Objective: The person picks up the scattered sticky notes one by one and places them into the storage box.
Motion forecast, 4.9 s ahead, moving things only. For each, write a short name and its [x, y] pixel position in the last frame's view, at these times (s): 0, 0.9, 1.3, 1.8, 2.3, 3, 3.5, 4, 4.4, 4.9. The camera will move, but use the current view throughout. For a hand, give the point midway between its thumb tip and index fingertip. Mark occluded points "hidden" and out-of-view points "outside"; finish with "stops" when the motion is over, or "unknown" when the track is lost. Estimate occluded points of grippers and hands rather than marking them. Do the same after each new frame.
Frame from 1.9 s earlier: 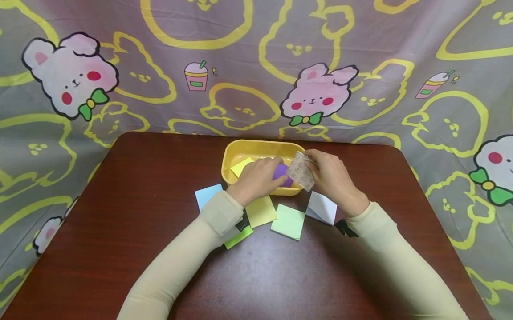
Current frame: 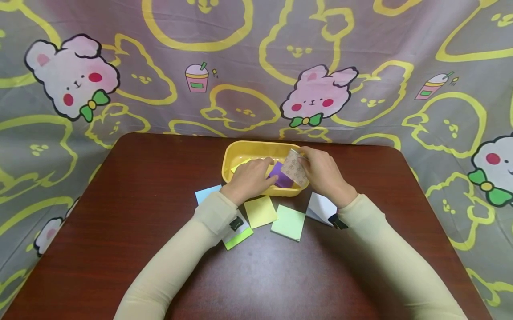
beige patterned sticky note pad: [295, 168] [288, 168] [285, 169] [282, 170] [279, 173] [278, 176] stops
left hand: [276, 169] [270, 169] [267, 169] [266, 169] [263, 168] stops
right hand: [298, 156] [290, 156] [287, 157] [284, 159] [283, 161] [279, 165] stops

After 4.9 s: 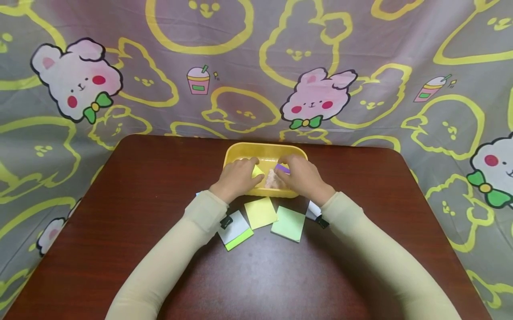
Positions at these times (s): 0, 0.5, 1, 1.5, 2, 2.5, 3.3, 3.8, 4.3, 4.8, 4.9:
left hand: [261, 169] [259, 169] [258, 170] [255, 170] [250, 169] [246, 169] [237, 171] [229, 170] [223, 170] [217, 176] [217, 178]
right hand: [277, 167] [275, 170] [272, 172] [270, 175] [266, 178] [262, 181] [258, 182] [256, 183] [253, 183] [248, 183] [247, 184]

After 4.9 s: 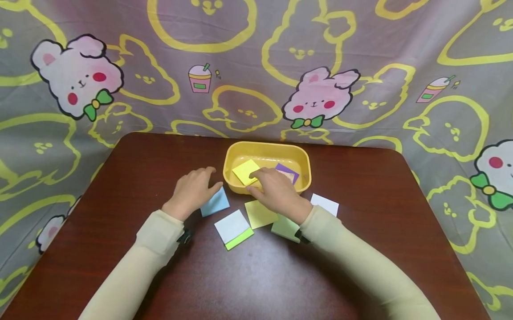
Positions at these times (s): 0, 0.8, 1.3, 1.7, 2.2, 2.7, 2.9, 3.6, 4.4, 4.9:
blue sticky note pad: [213, 201] [213, 201] [213, 201] [213, 201] [211, 198] [209, 193] [208, 191] [208, 184] [206, 176] [202, 170]
left hand: [217, 178] [216, 194] [215, 198] [214, 194] [212, 185] [212, 181] [210, 178] [210, 172] [207, 163] [202, 158]

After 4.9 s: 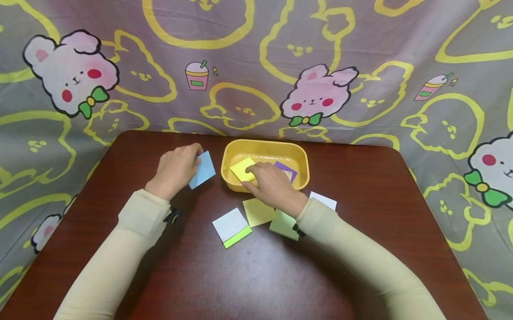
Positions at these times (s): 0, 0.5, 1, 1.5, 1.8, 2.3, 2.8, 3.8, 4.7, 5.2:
blue sticky note pad: [200, 170] [200, 165] [203, 162] [208, 158] [213, 158] [219, 155] [227, 157] [238, 161] [245, 166] [248, 168]
left hand: [200, 156] [200, 151] [202, 147] [208, 144] [212, 144] [218, 142] [227, 144] [237, 148] [246, 152] [250, 156]
right hand: [244, 178] [245, 177] [247, 176] [250, 176] [252, 175] [253, 174] [256, 173] [261, 170] stops

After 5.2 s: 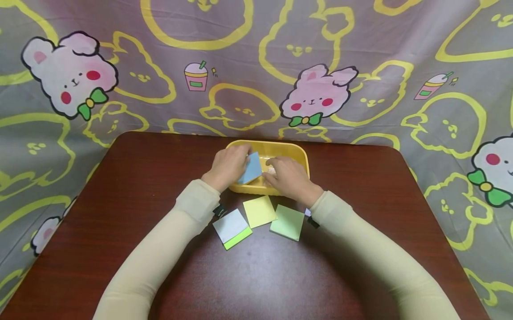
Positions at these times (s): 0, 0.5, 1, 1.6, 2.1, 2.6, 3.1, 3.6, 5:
blue sticky note pad: [248, 169] [249, 170] [252, 171] [253, 172] [253, 172] [253, 173] [253, 174] stops
left hand: [250, 157] [252, 159] [254, 160] [256, 164] [252, 164] [253, 163] stops

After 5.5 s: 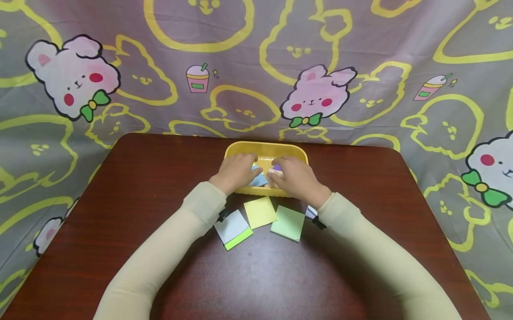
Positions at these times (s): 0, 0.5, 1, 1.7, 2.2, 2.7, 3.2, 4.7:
left hand: [259, 166] [260, 167] [262, 168] [267, 171] [269, 174] [271, 175] [275, 177] [287, 185]
right hand: [270, 171] [272, 171] [276, 171] [282, 172] [287, 172] [289, 173] [294, 175] [309, 179]

